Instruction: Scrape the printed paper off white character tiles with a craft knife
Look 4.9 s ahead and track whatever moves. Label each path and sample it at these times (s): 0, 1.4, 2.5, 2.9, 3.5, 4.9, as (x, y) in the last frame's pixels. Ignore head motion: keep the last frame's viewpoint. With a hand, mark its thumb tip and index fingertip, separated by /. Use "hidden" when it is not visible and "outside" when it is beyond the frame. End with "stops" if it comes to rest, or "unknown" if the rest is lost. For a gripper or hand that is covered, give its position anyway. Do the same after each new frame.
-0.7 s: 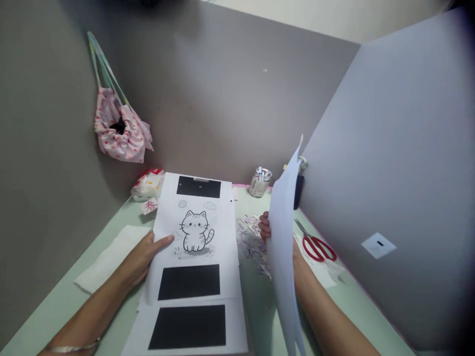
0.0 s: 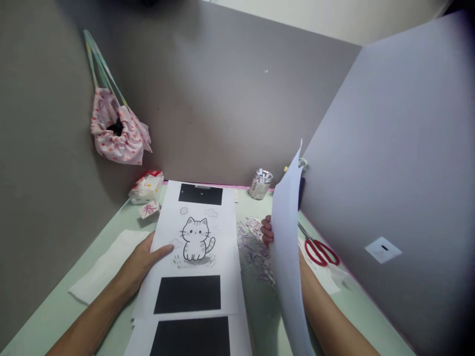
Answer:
paper sheets with car drawing on top: (288, 247) (287, 251) (221, 245) (245, 237) (256, 243) (258, 226)
sheet with striped cat drawing: (193, 243) (131, 209) (166, 278) (158, 277) (150, 287) (183, 248)
sheet with crowned cat drawing: hidden hidden (225, 331) (198, 262) (202, 262) (225, 235)
left hand: (177, 244)/(174, 229) (110, 225)/(122, 216) (182, 248)/(182, 238) (178, 243)/(181, 235) (171, 241)/(175, 232) (171, 240)/(177, 232)
right hand: (271, 221)/(271, 222) (271, 220)/(269, 221) (251, 225)/(248, 229) (270, 217)/(264, 213) (265, 220)/(259, 218) (262, 222)/(260, 219)

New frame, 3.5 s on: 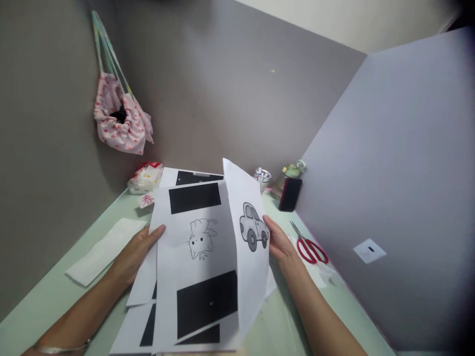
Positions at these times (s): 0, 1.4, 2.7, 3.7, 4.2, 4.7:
paper sheets with car drawing on top: (251, 237) (254, 221) (209, 255) (271, 233) hidden hidden
sheet with striped cat drawing: (146, 272) (181, 238) hidden hidden hidden hidden
sheet with Hello Kitty drawing: (141, 328) (141, 328) (141, 328) (141, 328) (192, 259) (172, 266)
sheet with crowned cat drawing: (198, 252) (221, 228) hidden hidden hidden hidden
left hand: (169, 230)/(172, 222) (170, 229)/(175, 222) (185, 244)/(186, 228) (163, 233)/(163, 214) (168, 250)/(166, 240) (169, 251)/(175, 232)
right hand: (261, 216)/(256, 214) (259, 218)/(256, 215) (232, 230)/(230, 219) (295, 216)/(291, 212) unknown

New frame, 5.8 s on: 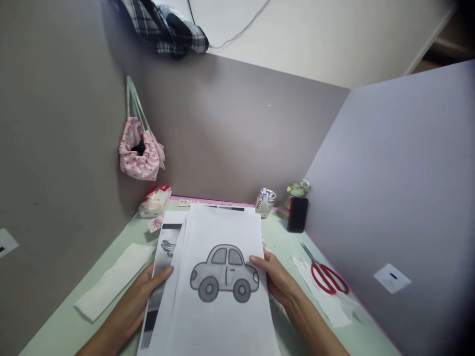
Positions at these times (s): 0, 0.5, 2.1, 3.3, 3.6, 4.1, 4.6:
paper sheets with car drawing on top: (224, 277) (230, 273) hidden hidden (297, 267) (287, 270) (219, 283)
sheet with goldfish photo: (162, 267) (167, 261) (195, 279) (195, 279) (193, 280) (191, 282) (168, 249)
left hand: (176, 265)/(177, 249) (173, 260)/(172, 247) (177, 272)/(180, 252) (175, 275)/(175, 252) (174, 275)/(174, 253) (173, 276)/(174, 254) (178, 276)/(181, 254)

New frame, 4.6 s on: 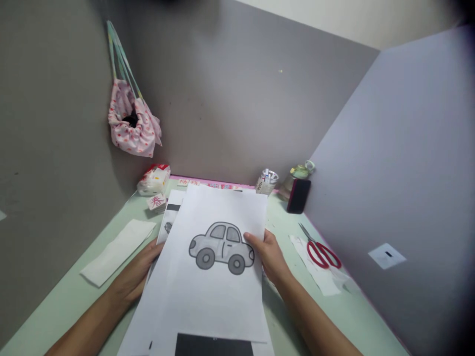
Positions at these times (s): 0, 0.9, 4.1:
paper sheets with car drawing on top: (219, 257) (223, 253) (224, 240)
left hand: (179, 250)/(181, 231) (175, 243)/(174, 228) (196, 218)/(199, 207)
right hand: (244, 233)/(243, 230) (248, 231)/(247, 233) (256, 195)/(245, 196)

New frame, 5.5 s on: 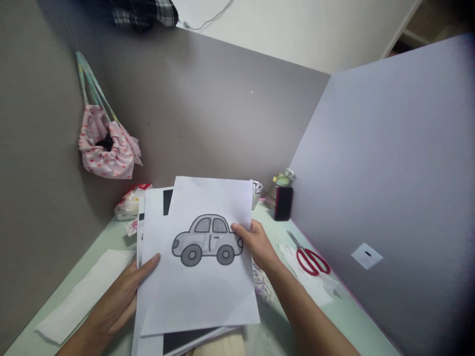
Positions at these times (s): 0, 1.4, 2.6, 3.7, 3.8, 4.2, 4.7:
paper sheets with car drawing on top: (206, 249) (222, 237) (252, 225) (229, 238) (226, 241) (212, 252) (198, 261)
sheet with crowned cat drawing: (157, 242) (167, 256) (188, 258) (174, 262) (167, 263) (156, 266) hidden
left hand: (166, 257)/(165, 243) (159, 257)/(161, 245) (157, 259)/(160, 246) (158, 263)/(161, 248) (159, 262)/(161, 247) (163, 266)/(166, 248) (166, 266)/(168, 249)
right hand: (231, 223)/(231, 228) (242, 218)/(241, 216) (261, 208)/(257, 202) (248, 217)/(246, 212) (247, 218)/(244, 214) (233, 225)/(233, 225) (221, 234)/(224, 236)

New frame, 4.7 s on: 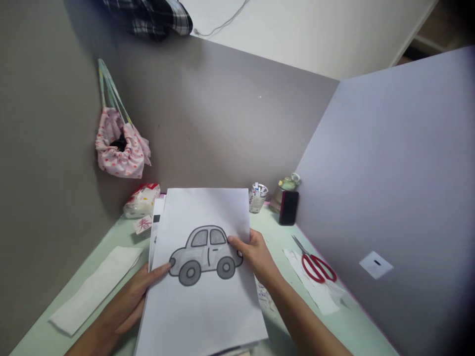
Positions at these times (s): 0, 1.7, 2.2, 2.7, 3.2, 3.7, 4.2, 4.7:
paper sheets with car drawing on top: (206, 262) (207, 241) (217, 191) (192, 175) (180, 181) (180, 185) stops
right hand: (228, 236)/(231, 238) (238, 216)/(230, 204) (236, 193)/(235, 189) (204, 174)/(205, 174) (196, 181)/(199, 181) (214, 195)/(215, 195) (233, 287)/(228, 284) (233, 292)/(229, 271)

